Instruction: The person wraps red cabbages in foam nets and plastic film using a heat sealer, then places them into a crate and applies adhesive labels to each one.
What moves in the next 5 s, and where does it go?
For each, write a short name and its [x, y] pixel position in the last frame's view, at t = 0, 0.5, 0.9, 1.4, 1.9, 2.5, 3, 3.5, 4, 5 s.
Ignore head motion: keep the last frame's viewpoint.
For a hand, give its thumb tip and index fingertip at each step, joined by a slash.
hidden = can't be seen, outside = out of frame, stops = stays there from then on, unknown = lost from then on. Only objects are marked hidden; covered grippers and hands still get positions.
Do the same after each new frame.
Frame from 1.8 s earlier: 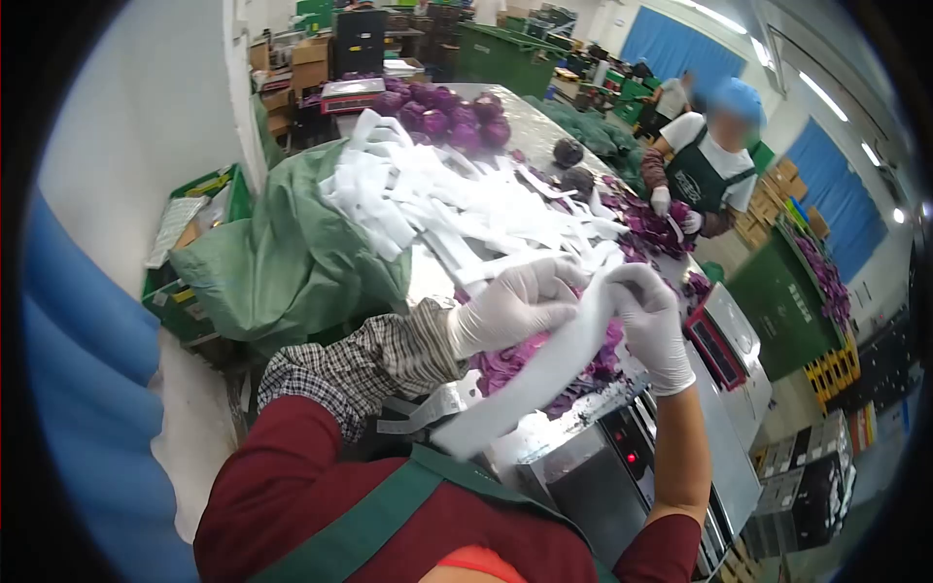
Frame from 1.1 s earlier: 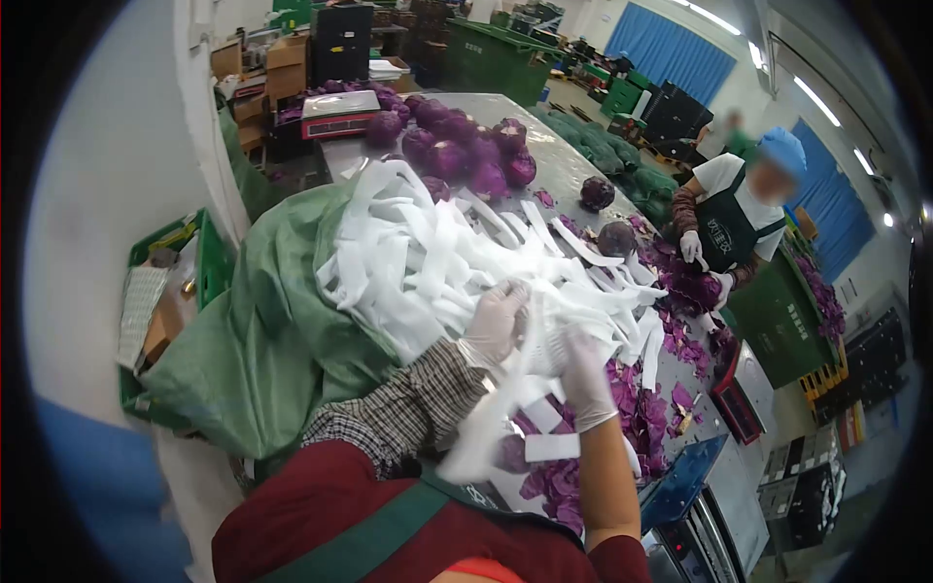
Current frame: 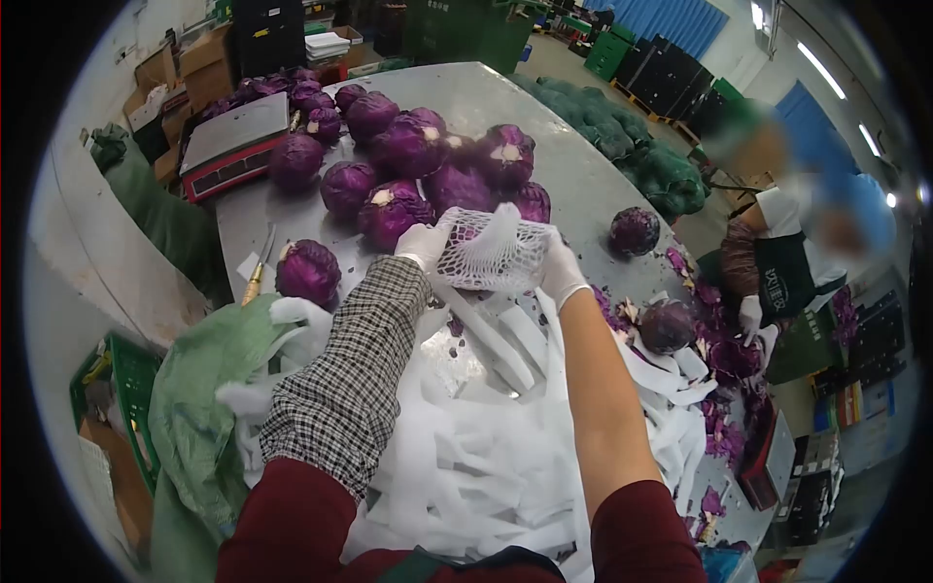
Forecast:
red cabbage: [493, 251] [576, 328] outside outside hidden hidden hidden outside stops
white foam net: [493, 248] [562, 322] outside outside hidden hidden hidden outside stops
left hand: [455, 211]/[435, 240] [521, 251]/[538, 269] outside outside outside unknown
right hand: [547, 231]/[528, 235] [652, 332]/[619, 322] [800, 568]/[769, 579] outside unknown

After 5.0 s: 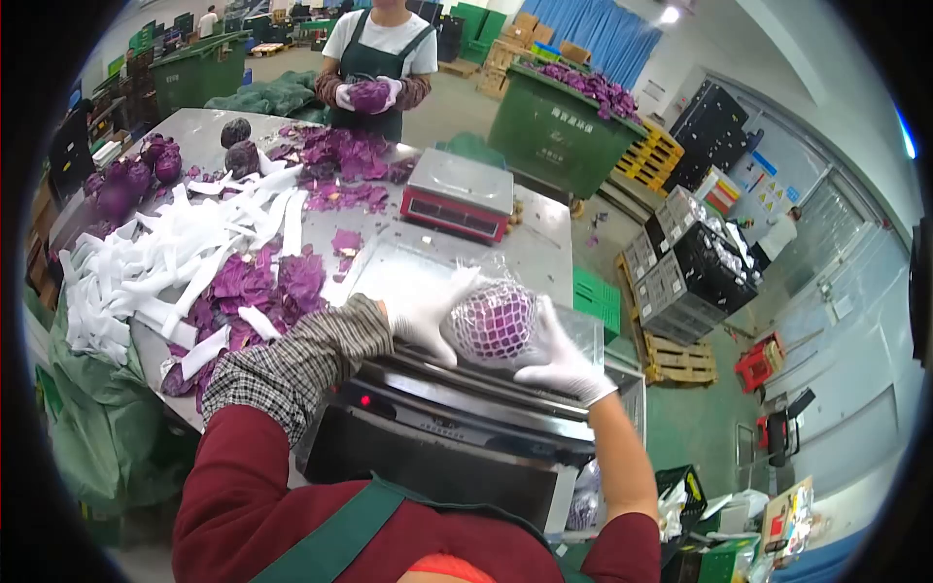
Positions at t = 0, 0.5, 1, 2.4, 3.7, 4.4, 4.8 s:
red cabbage: [494, 322] [430, 495] [433, 491] outside hidden hidden hidden
white foam net: [494, 322] [430, 495] [430, 490] outside hidden hidden hidden
clear plastic film: [493, 299] [444, 448] [436, 487] [511, 581] hidden hidden hidden
left hand: [451, 352]/[481, 270] [428, 446]/[439, 456] [349, 482]/[353, 483] [553, 543]/[566, 525] [328, 488]/[332, 482] [167, 281]/[165, 268] [108, 323]/[106, 321]
right hand: [522, 366]/[544, 298] [498, 478]/[474, 466] [528, 527]/[516, 530] [536, 570]/[519, 564] [633, 474]/[630, 476] [516, 500]/[514, 476] [117, 304]/[115, 278]

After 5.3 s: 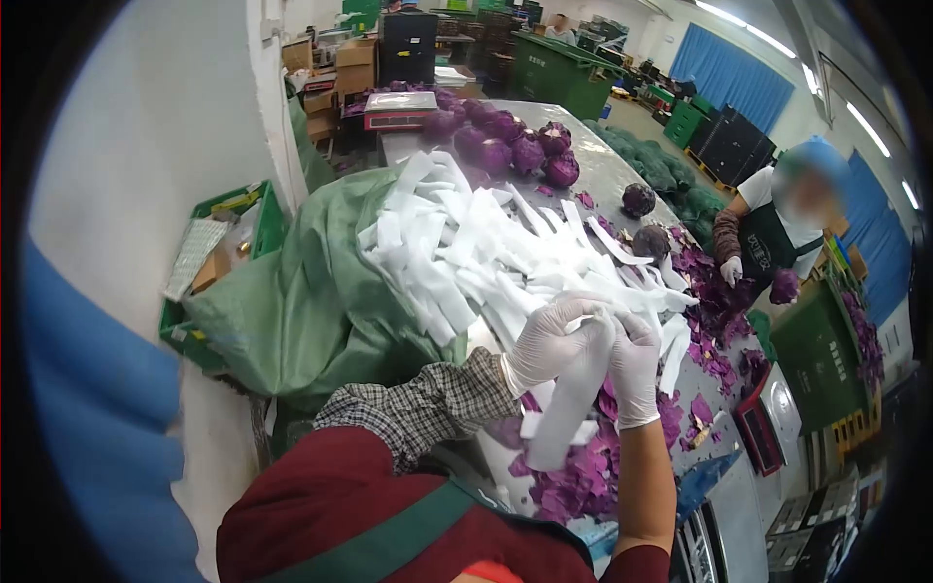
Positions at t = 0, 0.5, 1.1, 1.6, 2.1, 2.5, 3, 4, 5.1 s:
red cabbage: hidden [469, 170] [469, 170] [469, 170] [477, 134] [537, 183] [703, 384] [747, 544] [747, 544]
white foam net: [574, 386] [549, 229] [498, 158] [479, 189] [494, 153] [554, 218] [702, 389] [743, 544] [743, 544]
clear plastic film: hidden hidden hidden hidden hidden hidden hidden outside [773, 559]
left hand: [597, 325]/[603, 308] [484, 165]/[492, 165] [463, 120]/[479, 122] [446, 148]/[454, 158] [453, 111]/[471, 131] [545, 196]/[563, 178] [698, 332]/[717, 363] [745, 528]/[742, 518] [766, 532]/[788, 508]
right hand: [611, 316]/[602, 310] [520, 191]/[516, 193] [507, 138]/[507, 145] [501, 166]/[499, 173] [512, 135]/[504, 142] [602, 158]/[588, 160] [743, 429]/[743, 407] outside [787, 582]/[797, 569]

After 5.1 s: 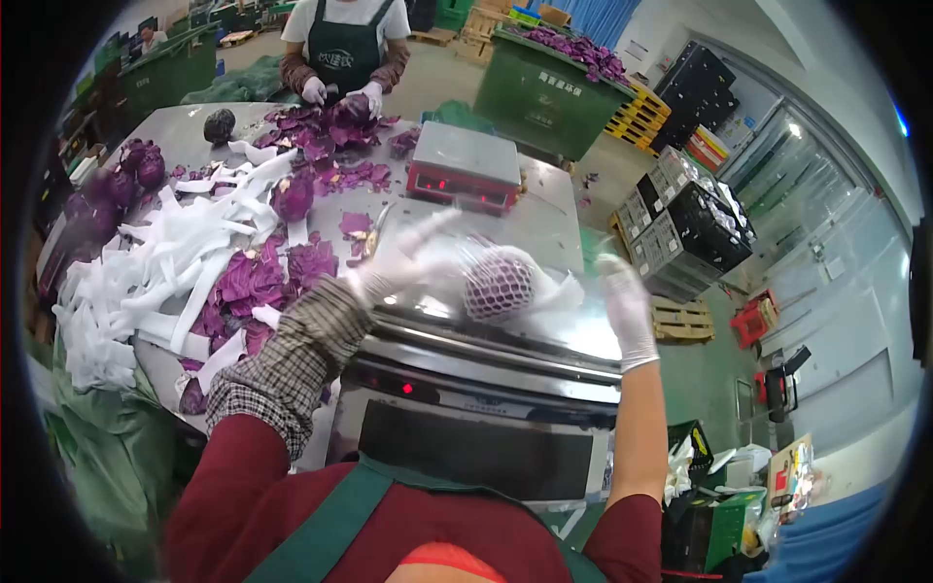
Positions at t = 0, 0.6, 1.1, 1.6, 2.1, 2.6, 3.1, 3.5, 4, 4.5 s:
red cabbage: [497, 286] [449, 482] [442, 463] [416, 498] [398, 556] [604, 526] [650, 408] [628, 407] stops
white foam net: [503, 286] [452, 482] [446, 461] [417, 497] [396, 554] [601, 526] [649, 408] [627, 407] stops
clear plastic film: [510, 284] [475, 447] [456, 473] [408, 502] [406, 561] [616, 524] [652, 408] [629, 407] stops
left hand: [443, 270]/[452, 220] [452, 439]/[463, 459] [370, 478]/[380, 467] [345, 484]/[339, 495] [429, 525]/[436, 499] [630, 494]/[636, 503] [645, 477]/[626, 482] [559, 514]/[548, 518] [274, 506]/[273, 500] [233, 440]/[219, 429]
right hand: [609, 284]/[611, 260] [508, 497]/[493, 467] [528, 513]/[521, 515] [448, 527]/[447, 523] [428, 521]/[411, 514] [650, 542]/[652, 503] [650, 411]/[662, 403] [632, 405]/[641, 396] [662, 463]/[657, 465] [641, 554]/[640, 559]

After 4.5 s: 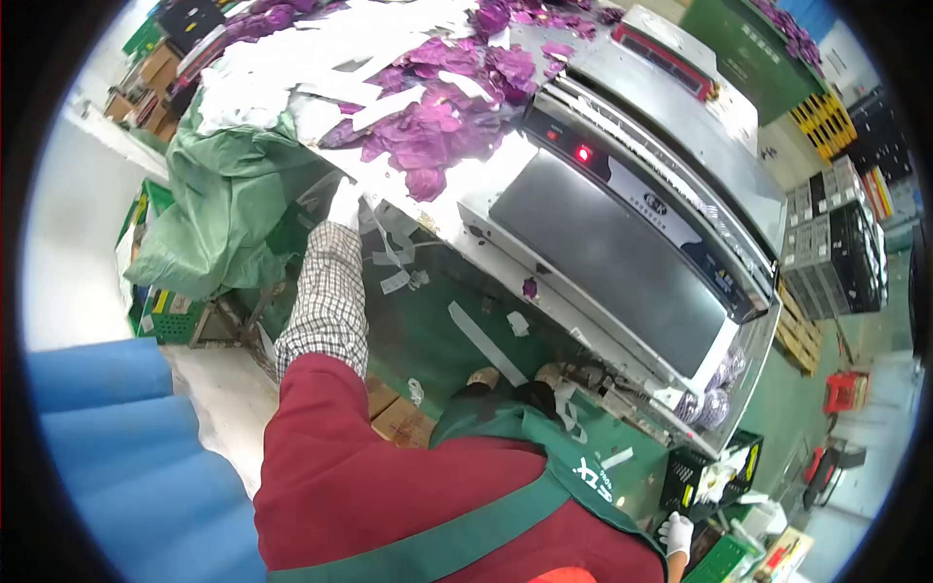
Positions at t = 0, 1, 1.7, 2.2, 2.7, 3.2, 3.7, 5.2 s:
strip of adhesive labels: hidden [625, 418] [678, 414] [694, 400] [703, 421] [706, 420] [724, 419] [722, 408]
left hand: [361, 183]/[349, 177] [685, 443]/[679, 441] [685, 392]/[677, 392] [696, 391]/[691, 394] [706, 408]/[705, 407] [716, 405]/[705, 406] [727, 412]/[725, 412] [726, 398]/[723, 394]
right hand: [675, 513]/[669, 519] [694, 460]/[693, 441] [716, 403]/[717, 390] [716, 394]/[715, 385] [694, 405]/[693, 389] [731, 429]/[729, 423] [729, 419]/[728, 411] [749, 422]/[749, 415]

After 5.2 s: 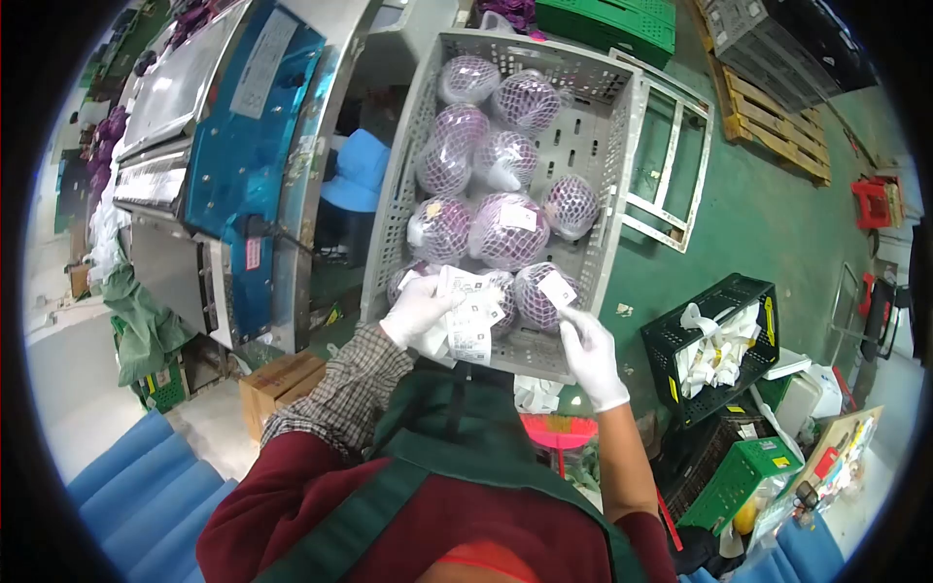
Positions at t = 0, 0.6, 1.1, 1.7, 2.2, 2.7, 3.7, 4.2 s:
strip of adhesive labels: [466, 315] [395, 315] [406, 296] [567, 220] [496, 217] [467, 263] [404, 222] [513, 167]
left hand: [464, 296]/[471, 288] [385, 289]/[392, 295] [410, 271]/[406, 272] [567, 206]/[545, 205] [514, 124]/[518, 123] [485, 176]/[472, 182] [416, 161]/[415, 163] [548, 63]/[542, 71]
right hand: [562, 327]/[561, 312] [415, 319]/[415, 313] [542, 284]/[536, 276] [638, 300]/[632, 292] [616, 281]/[610, 272] [618, 290]/[614, 281] [584, 271]/[580, 262] [613, 282]/[609, 273]

